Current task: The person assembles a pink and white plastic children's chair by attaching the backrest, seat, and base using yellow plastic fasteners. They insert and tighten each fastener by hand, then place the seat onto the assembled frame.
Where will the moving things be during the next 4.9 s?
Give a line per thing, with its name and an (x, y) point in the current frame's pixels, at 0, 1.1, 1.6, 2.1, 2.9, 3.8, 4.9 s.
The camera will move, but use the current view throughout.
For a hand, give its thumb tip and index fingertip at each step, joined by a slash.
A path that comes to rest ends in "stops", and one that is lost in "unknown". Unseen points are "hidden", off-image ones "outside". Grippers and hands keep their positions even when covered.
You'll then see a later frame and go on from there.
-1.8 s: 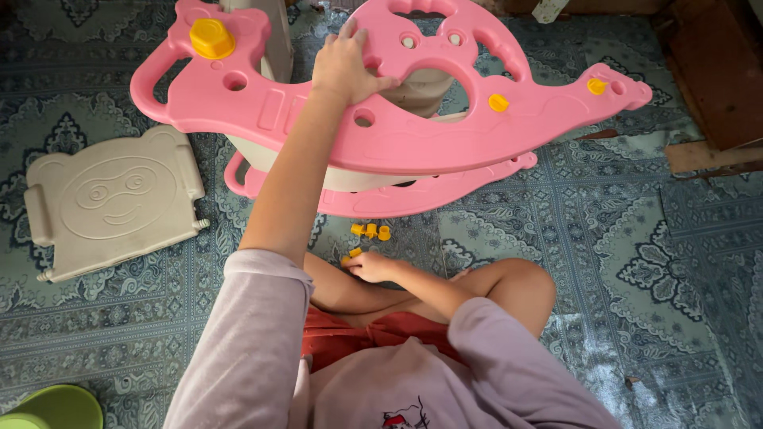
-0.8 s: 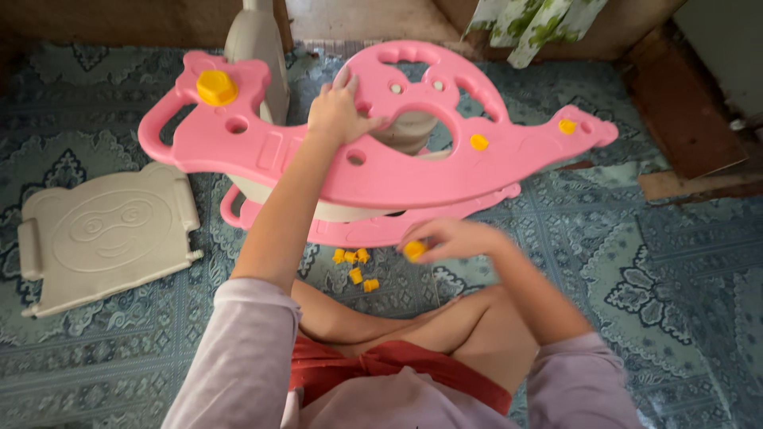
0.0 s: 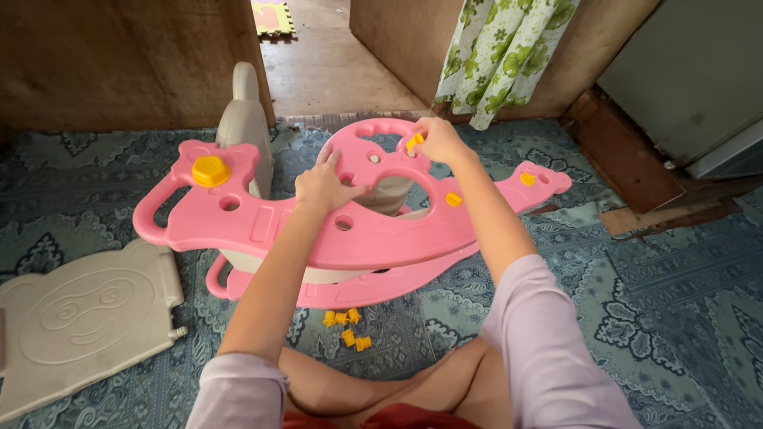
pink and white plastic rocking chair: (360, 226) (359, 222) (359, 234) (354, 243) stops
yellow plastic fastener: (415, 142) (409, 147) (411, 159) (414, 176) stops
left hand: (368, 194)/(334, 151) (368, 193)/(332, 149) (346, 197)/(330, 150) (331, 214)/(328, 162) stops
right hand: (416, 149)/(415, 135) (414, 157)/(412, 146) (416, 147)/(415, 151) (418, 180)/(414, 172) (412, 181)/(416, 169) (412, 175)/(403, 178) (412, 167)/(419, 175)

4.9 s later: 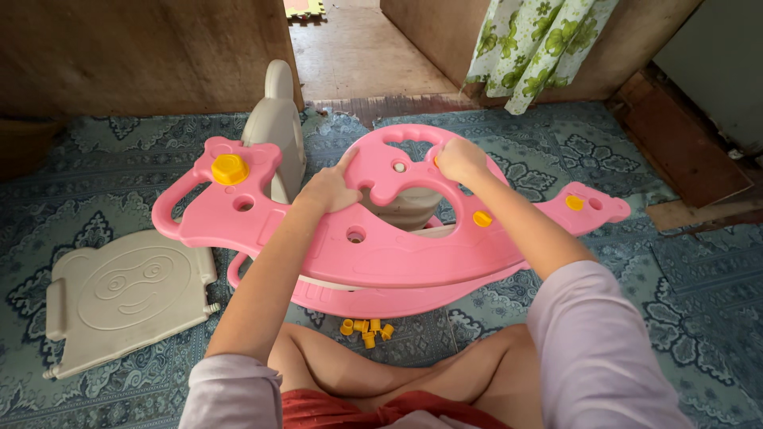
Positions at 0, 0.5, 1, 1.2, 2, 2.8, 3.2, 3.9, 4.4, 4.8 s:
left hand: (356, 196)/(353, 141) (361, 196)/(354, 143) (431, 185)/(422, 164) (428, 185)/(418, 166) (432, 184)/(422, 159) stops
right hand: (440, 150)/(447, 160) (451, 163)/(441, 153) (446, 163)/(437, 153) (438, 161)/(444, 154) (446, 159)/(447, 153) (439, 154)/(430, 158) (447, 167)/(445, 152) (437, 161)/(447, 160) (435, 155)/(450, 166) (440, 156)/(440, 162)

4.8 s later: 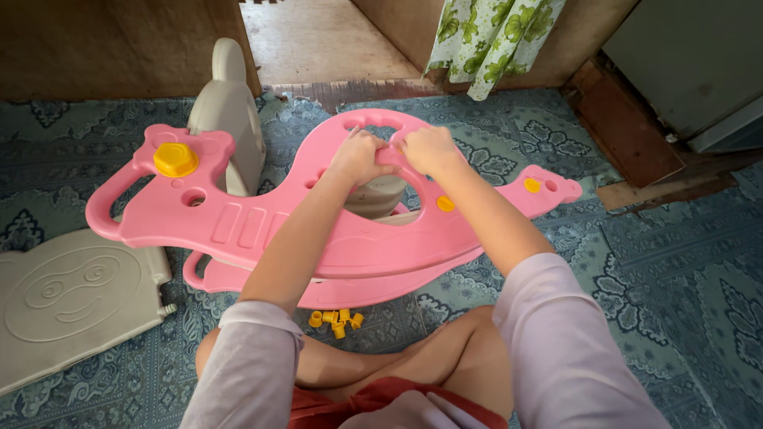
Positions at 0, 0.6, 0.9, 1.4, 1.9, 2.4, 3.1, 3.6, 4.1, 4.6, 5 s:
pink and white plastic rocking chair: (346, 219) (347, 218) (348, 219) (349, 220) (342, 210) (345, 188) (348, 185) (345, 185) (346, 187) (341, 185) (337, 143)
yellow plastic fastener: hidden hidden hidden (414, 171) (426, 284) (426, 284) (426, 284) (426, 284) (426, 284) (426, 284) hidden
left hand: (397, 174)/(385, 147) (400, 171)/(388, 146) (399, 168)/(388, 152) (396, 167)/(389, 140) (331, 161)/(310, 172) (336, 152)/(318, 141) (342, 213)/(313, 180) (337, 253)/(329, 218) (205, 83)/(169, 66) (196, 113)/(164, 110) (181, 129)/(154, 117)
right hand: (401, 143)/(401, 149) (402, 140)/(400, 146) (402, 143)/(397, 149) (405, 133)/(411, 143) (430, 137)/(440, 157) (445, 118)/(453, 139) (478, 165)/(467, 167) (469, 197)/(461, 202) (457, 152)/(445, 162) (405, 142)/(410, 138) (420, 147)/(432, 138)

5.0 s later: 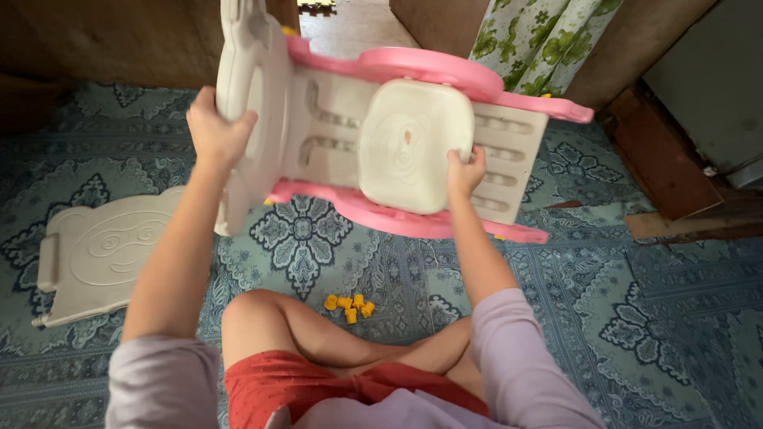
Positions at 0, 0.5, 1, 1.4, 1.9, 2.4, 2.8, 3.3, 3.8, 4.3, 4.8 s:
pink and white plastic rocking chair: (376, 143) (362, 154) (356, 180) (342, 196) (339, 204) (332, 204) stops
yellow plastic fastener: (367, 309) (367, 309) (367, 309) (367, 309) (377, 316) (364, 285) (370, 302) (397, 181) (359, 189) stops
left hand: (250, 113)/(229, 102) (230, 199)/(211, 191) (223, 257)/(210, 250) (213, 294)/(200, 285) (211, 325)/(196, 301) (93, 280)/(84, 257) (315, 186)/(301, 161) (371, 217)/(336, 161) stops
right hand: (453, 153)/(466, 146) (432, 196)/(439, 186) (413, 237)/(421, 226) (388, 303)/(389, 295) (380, 331)/(382, 319) (366, 273)/(352, 282) (364, 294)/(355, 300) (402, 185)/(398, 169) (368, 193)/(360, 181) stops

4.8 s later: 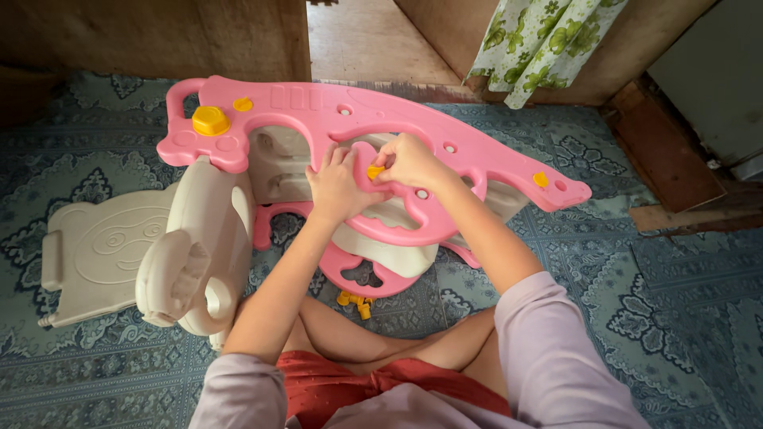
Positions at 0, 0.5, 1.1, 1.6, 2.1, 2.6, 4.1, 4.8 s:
left hand: (386, 201)/(353, 150) (328, 177)/(344, 172) (332, 182)/(352, 182) (332, 180)/(353, 184) (332, 182)/(351, 184) (329, 181)/(348, 180) (330, 180)/(344, 190) (331, 178)/(347, 186)

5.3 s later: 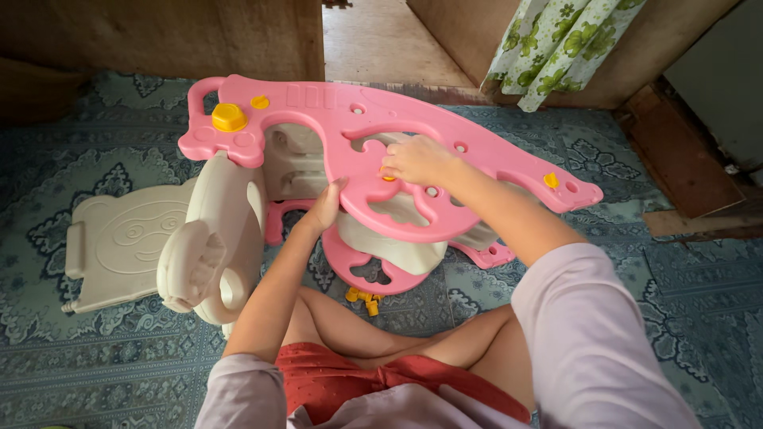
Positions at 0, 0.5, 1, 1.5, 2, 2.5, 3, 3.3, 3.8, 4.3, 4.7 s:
left hand: (342, 177)/(357, 186) (342, 178)/(354, 189) (341, 176)/(354, 184) (342, 177)/(357, 184) (342, 177)/(355, 184) (341, 177)/(355, 185) (342, 177)/(354, 194) (342, 177)/(356, 195) (341, 181)/(357, 191) (343, 178)/(355, 193) (343, 171)/(351, 170)
right hand: (383, 179)/(391, 173) (382, 163)/(387, 154) (393, 179)/(392, 166) (380, 164)/(391, 167) (391, 183)/(392, 169) (382, 171)/(397, 179) (386, 162)/(397, 168) (393, 183)/(391, 177) (396, 186)/(392, 173) (390, 179)/(398, 177) (399, 180)/(403, 176)

